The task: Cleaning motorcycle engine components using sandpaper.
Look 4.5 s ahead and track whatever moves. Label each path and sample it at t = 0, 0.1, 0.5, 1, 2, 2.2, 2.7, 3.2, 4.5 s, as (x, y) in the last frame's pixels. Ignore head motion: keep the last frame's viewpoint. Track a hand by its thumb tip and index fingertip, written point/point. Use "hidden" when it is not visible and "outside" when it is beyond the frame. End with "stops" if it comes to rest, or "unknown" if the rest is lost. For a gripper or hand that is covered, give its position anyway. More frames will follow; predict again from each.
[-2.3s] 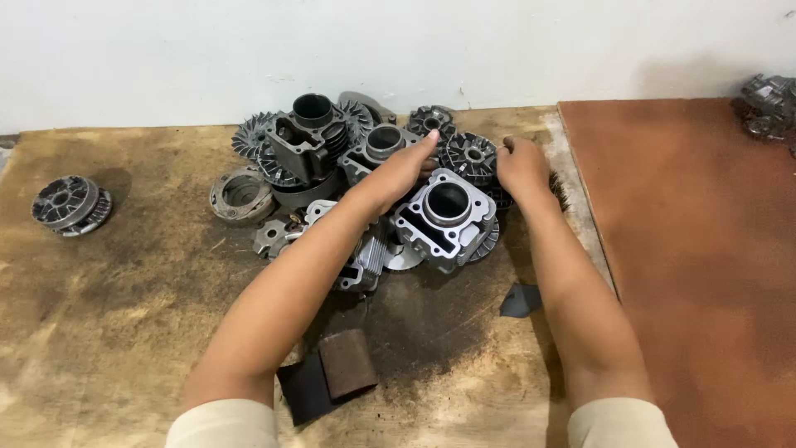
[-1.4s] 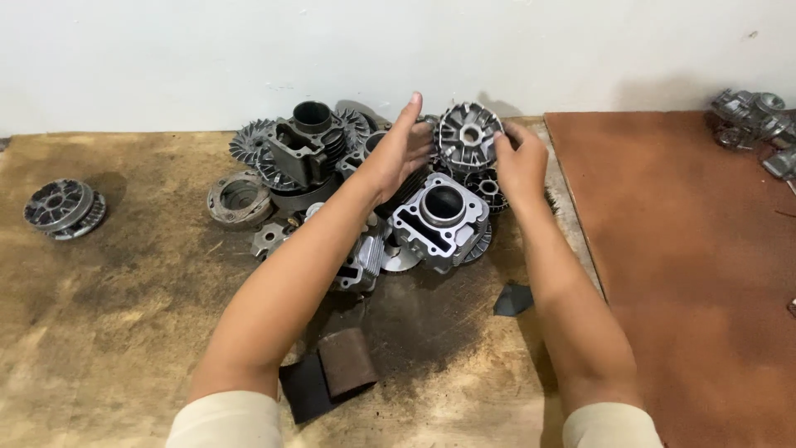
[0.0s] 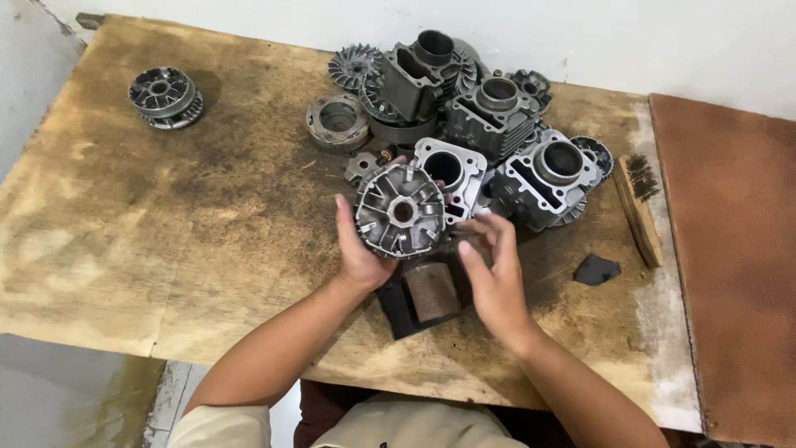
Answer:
round ribbed metal variator pulley: (400, 212) (392, 208) (398, 210) (399, 209) (444, 275) (443, 275) (443, 280) (443, 276) (444, 272)
brown and black sandpaper roll: (423, 297) (423, 297) (423, 307) (500, 288) (523, 222) (521, 222) (515, 241) (520, 234) (516, 238)
left hand: (335, 189)/(396, 162) (323, 191)/(388, 156) (340, 199)/(396, 166) (342, 194)/(400, 165) (412, 253)/(452, 251) (415, 255)/(455, 252) (412, 263)/(450, 261) (417, 257)/(455, 256) (417, 253)/(458, 255)
right hand: (457, 244)/(475, 211) (445, 273)/(445, 259) (394, 345)/(397, 298) (498, 320)/(489, 297) (483, 259)/(460, 238) (474, 267)/(452, 242) (466, 273)/(447, 254) (469, 264)/(450, 242) (463, 278)/(446, 252)

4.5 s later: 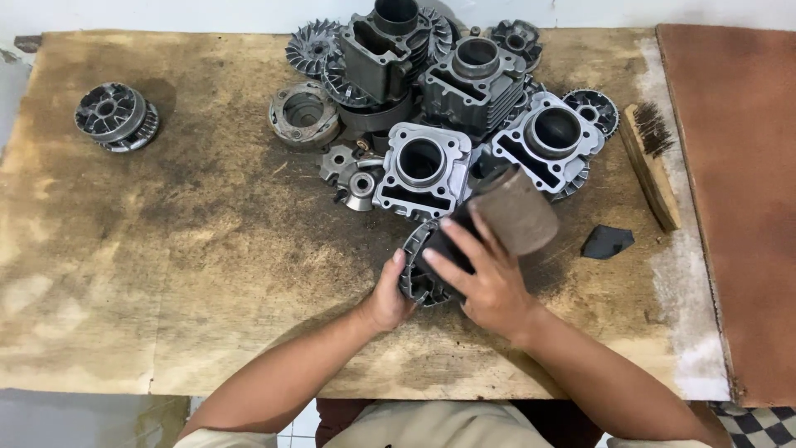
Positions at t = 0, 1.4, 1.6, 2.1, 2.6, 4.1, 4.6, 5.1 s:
brown and black sandpaper roll: (500, 223) (508, 225) (506, 225) (500, 228) (506, 229) (548, 235) (536, 224) (550, 239)
left hand: (397, 249)/(443, 244) (398, 256)/(436, 244) (395, 254)/(438, 241) (396, 253)/(438, 244) (396, 252)/(437, 244) (390, 249)/(432, 235) (386, 244)/(428, 231) (389, 251)/(432, 240)
right hand: (447, 275)/(423, 252) (446, 263)/(429, 241) (447, 261)/(427, 243) (434, 282)/(415, 257) (435, 271)/(422, 243) (448, 254)/(438, 226) (443, 284)/(430, 231) (448, 283)/(429, 251)

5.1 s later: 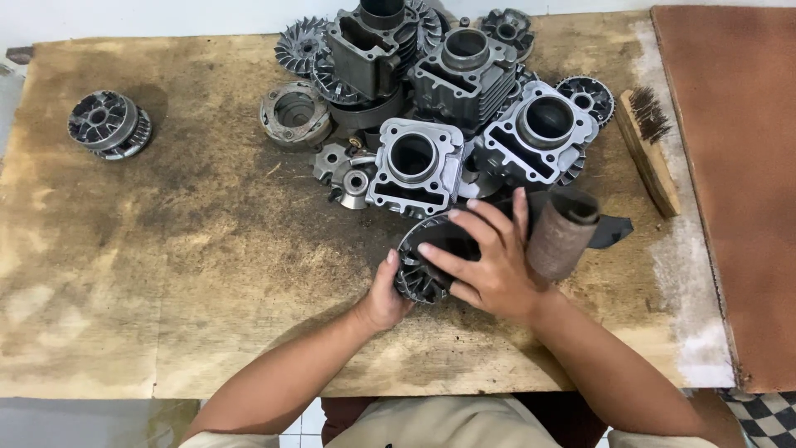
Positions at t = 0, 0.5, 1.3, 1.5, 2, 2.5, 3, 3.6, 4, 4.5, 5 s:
brown and black sandpaper roll: (542, 233) (512, 229) (502, 228) (516, 222) (501, 226) (528, 209) (512, 217) (504, 217) (522, 212) (499, 221) (513, 215)
right hand: (442, 280)/(422, 250) (454, 260)/(417, 246) (451, 258)/(416, 252) (459, 250)/(419, 245) (456, 251)/(420, 246) (469, 241)/(439, 227) (457, 244)/(428, 234) (468, 239)/(428, 235) (466, 235)/(434, 228) (459, 252)/(417, 248) (467, 242)/(429, 233)

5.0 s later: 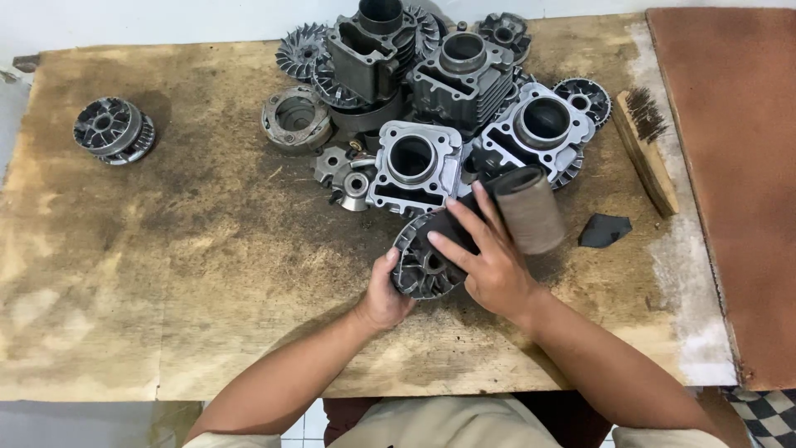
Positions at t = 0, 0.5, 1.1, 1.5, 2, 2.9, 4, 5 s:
brown and black sandpaper roll: (511, 215) (506, 220) (503, 226) (511, 223) (502, 226) (496, 230) (508, 226) (502, 224)
right hand: (466, 242)/(428, 234) (458, 250)/(417, 247) (458, 255)/(417, 250) (467, 248)/(422, 243) (454, 255)/(416, 256) (450, 259)/(414, 254) (436, 294)/(414, 254) (448, 256)/(414, 246)

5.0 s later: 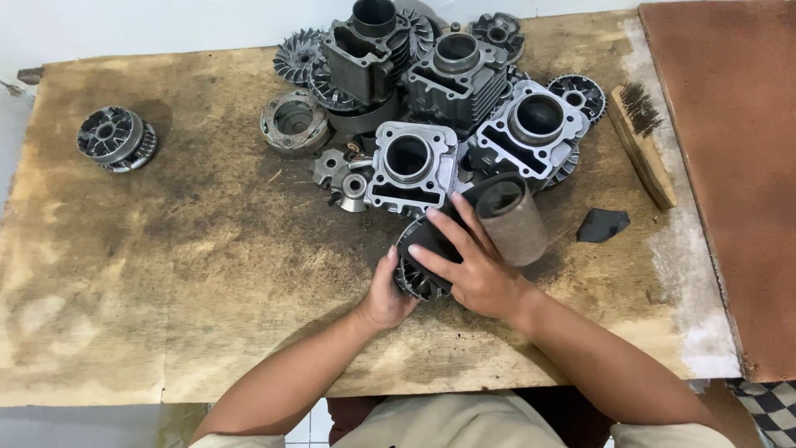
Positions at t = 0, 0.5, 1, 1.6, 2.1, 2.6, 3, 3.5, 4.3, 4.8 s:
round ribbed metal variator pulley: (424, 260) (427, 262) (427, 260) (430, 260) (431, 254) (430, 254) (428, 250) (423, 243) (408, 237) (406, 233)
brown and black sandpaper roll: (495, 224) (513, 214) (504, 215) (507, 209) (525, 200) (518, 200) (522, 191) (528, 188) (521, 195) (519, 198)
left hand: (388, 250)/(430, 236) (394, 253)/(432, 240) (390, 239)/(431, 229) (392, 242)/(431, 229) (393, 239)/(433, 227) (389, 230)/(433, 220) (379, 217)/(438, 209) (361, 210)/(433, 206) (341, 204)/(423, 199) (339, 203)/(417, 197)
right hand: (443, 257)/(409, 247) (458, 244)/(419, 229) (454, 244)/(416, 230) (455, 246)/(417, 229) (464, 231)/(435, 209) (460, 236)/(426, 222) (475, 233)/(439, 220) (490, 232)/(446, 220) (493, 237)/(440, 233) (488, 244)/(440, 238)

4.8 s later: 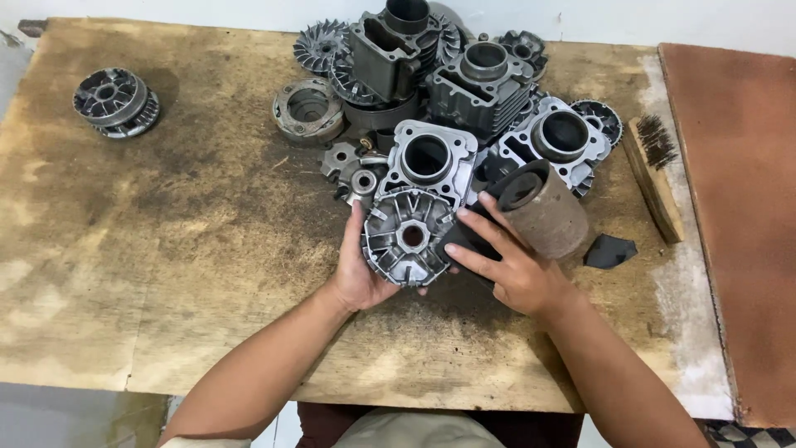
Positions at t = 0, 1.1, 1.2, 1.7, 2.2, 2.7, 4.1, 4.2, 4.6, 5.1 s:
round ribbed metal variator pulley: (410, 236) (403, 230) (405, 232) (410, 237) (409, 236) (408, 233) (408, 222) stops
brown and black sandpaper roll: (529, 214) (511, 229) (519, 221) (533, 212) (527, 216) (510, 228) (520, 226) (513, 233) (505, 240) (513, 229)
left hand: (347, 197)/(425, 201) (341, 197)/(397, 182) (345, 199)/(401, 186) (352, 200)/(415, 191) (350, 198)/(413, 191) (349, 199)/(407, 190) stops
right hand: (492, 256)/(445, 245) (470, 300)/(431, 267) (476, 298)/(436, 264) (489, 274)/(453, 250) (480, 275)/(446, 254) (472, 296)/(433, 270) (472, 287)/(435, 256) (460, 294)/(428, 271) (454, 295)/(422, 278) (466, 289)/(429, 261)

